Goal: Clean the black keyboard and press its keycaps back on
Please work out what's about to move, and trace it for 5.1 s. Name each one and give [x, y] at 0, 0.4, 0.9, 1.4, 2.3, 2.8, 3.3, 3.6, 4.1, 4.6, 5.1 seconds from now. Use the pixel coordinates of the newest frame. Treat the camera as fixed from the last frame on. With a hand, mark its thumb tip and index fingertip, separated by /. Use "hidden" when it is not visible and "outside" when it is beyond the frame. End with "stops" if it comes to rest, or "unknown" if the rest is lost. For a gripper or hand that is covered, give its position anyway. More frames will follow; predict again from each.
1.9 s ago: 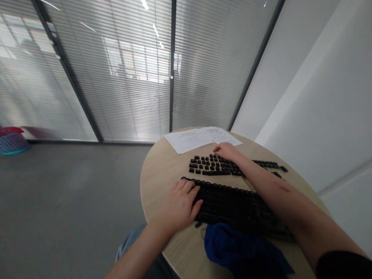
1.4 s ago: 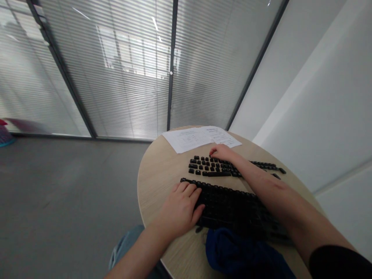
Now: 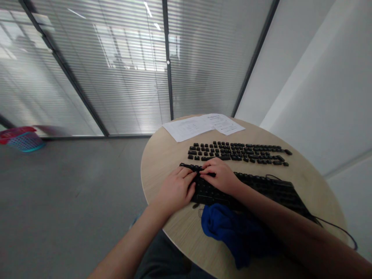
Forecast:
small black keycap: hidden hidden hidden [221, 141] [214, 141] [208, 169] [203, 169] stops
left hand: [194, 183]/[198, 175] [194, 183]/[199, 175] [201, 190]/[203, 175] [207, 182]/[202, 179] [204, 181]/[201, 181] [196, 180]/[201, 176] [192, 177]/[199, 172] [193, 177]/[199, 172] [199, 180]/[204, 176] [206, 184]/[207, 181] [206, 184]/[206, 181]
right hand: [201, 175]/[200, 176] [202, 176]/[202, 178] [212, 157]/[207, 158] [222, 139]/[219, 138] [214, 140]/[213, 140] [212, 169]/[209, 169] [207, 176]/[204, 176] [206, 176]/[206, 177] [215, 160]/[213, 161] [225, 140]/[223, 139] [221, 142]/[218, 142]

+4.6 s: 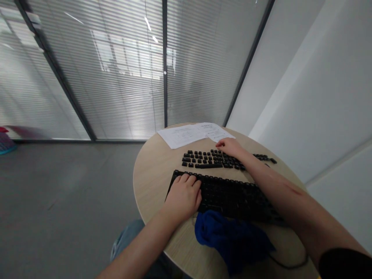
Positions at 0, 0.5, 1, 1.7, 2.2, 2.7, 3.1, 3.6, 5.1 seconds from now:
small black keycap: [217, 150] [213, 151] [209, 143] [205, 178] stops
left hand: [200, 191]/[201, 188] [200, 191]/[200, 188] [200, 189]/[200, 185] [194, 187]/[197, 184] [193, 186]/[197, 182] [189, 182]/[194, 177] [191, 185]/[194, 175] [195, 166]/[196, 167] [200, 178]/[201, 176]
right hand: [219, 148]/[216, 147] [214, 150]/[212, 150] [211, 146]/[210, 145] [208, 182]/[205, 182] [208, 182]/[204, 182] [208, 182]/[204, 182] [205, 183]/[203, 184] [207, 179]/[204, 181] [217, 150]/[216, 149]

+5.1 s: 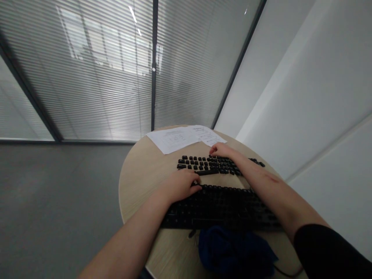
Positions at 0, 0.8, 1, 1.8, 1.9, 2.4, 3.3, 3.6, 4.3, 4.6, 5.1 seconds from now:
small black keycap: [211, 156] [213, 154] [218, 179] [204, 187] stops
small black keycap: hidden hidden hidden hidden hidden hidden [217, 157] [217, 157] [212, 154] [215, 155] [215, 188]
right hand: [212, 155]/[210, 154] [214, 156]/[212, 154] [220, 178]/[217, 178] [212, 194]/[209, 194] [211, 194]/[209, 194] [212, 198]/[212, 200] [219, 154]/[217, 153] [216, 156]/[214, 155] [212, 155]/[211, 154] [215, 158]/[214, 157] [217, 193]/[215, 193]

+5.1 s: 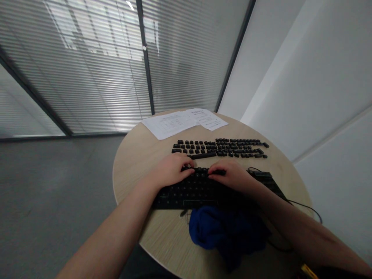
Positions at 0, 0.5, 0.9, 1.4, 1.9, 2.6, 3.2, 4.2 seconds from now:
left hand: [193, 170]/[193, 170] [193, 170]/[193, 169] [193, 170]/[194, 169] [198, 172]/[200, 172] [201, 180]/[205, 179] [204, 182]/[205, 183] stops
right hand: [210, 176]/[208, 175] [210, 178]/[206, 179] [212, 180]/[207, 180] [222, 161]/[216, 161] [230, 149]/[226, 150] [219, 137]/[217, 137] [218, 139]/[216, 139] [214, 137]/[215, 137]

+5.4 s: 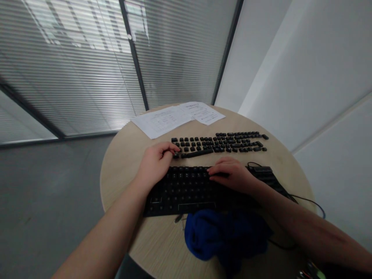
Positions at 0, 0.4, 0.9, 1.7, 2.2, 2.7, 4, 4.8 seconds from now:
small black keycap: [217, 134] [217, 134] [217, 134] [217, 134] [217, 134] [215, 134] [217, 171] [215, 170]
left hand: [169, 153]/[178, 152] [172, 155]/[181, 154] [179, 163]/[189, 165] [183, 170]/[192, 172] stops
right hand: [211, 178]/[208, 177] [211, 178]/[210, 180] [211, 178]/[210, 179] [222, 152]/[217, 152] [220, 131]/[217, 131] [218, 134]/[215, 134] [219, 176]/[214, 177] [219, 176]/[213, 174]

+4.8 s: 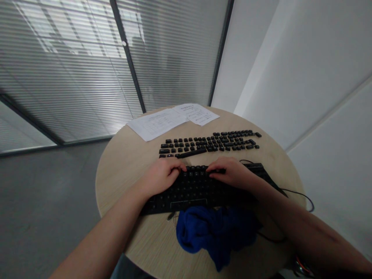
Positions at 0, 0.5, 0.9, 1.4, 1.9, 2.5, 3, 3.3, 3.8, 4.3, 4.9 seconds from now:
small black keycap: [216, 134] [216, 134] [216, 134] [216, 134] [216, 134] [216, 134] [213, 133] [211, 131] [213, 167] [209, 168] [209, 167]
left hand: [175, 171]/[185, 173] [175, 171]/[185, 173] [175, 171]/[186, 173] [176, 171]/[184, 172] [204, 177]/[205, 180] [208, 183]/[205, 183] [207, 184]/[206, 181] [207, 184]/[205, 184] [195, 174]/[201, 178] [194, 168]/[198, 167] [195, 170]/[197, 169]
right hand: [211, 175]/[206, 173] [210, 175]/[205, 176] [210, 176]/[205, 176] [214, 166]/[208, 164] [227, 150]/[219, 147] [223, 130]/[219, 130] [216, 133]/[214, 132] [214, 131]/[211, 130] [218, 169]/[214, 168] [215, 174]/[209, 176] [216, 174]/[209, 172]

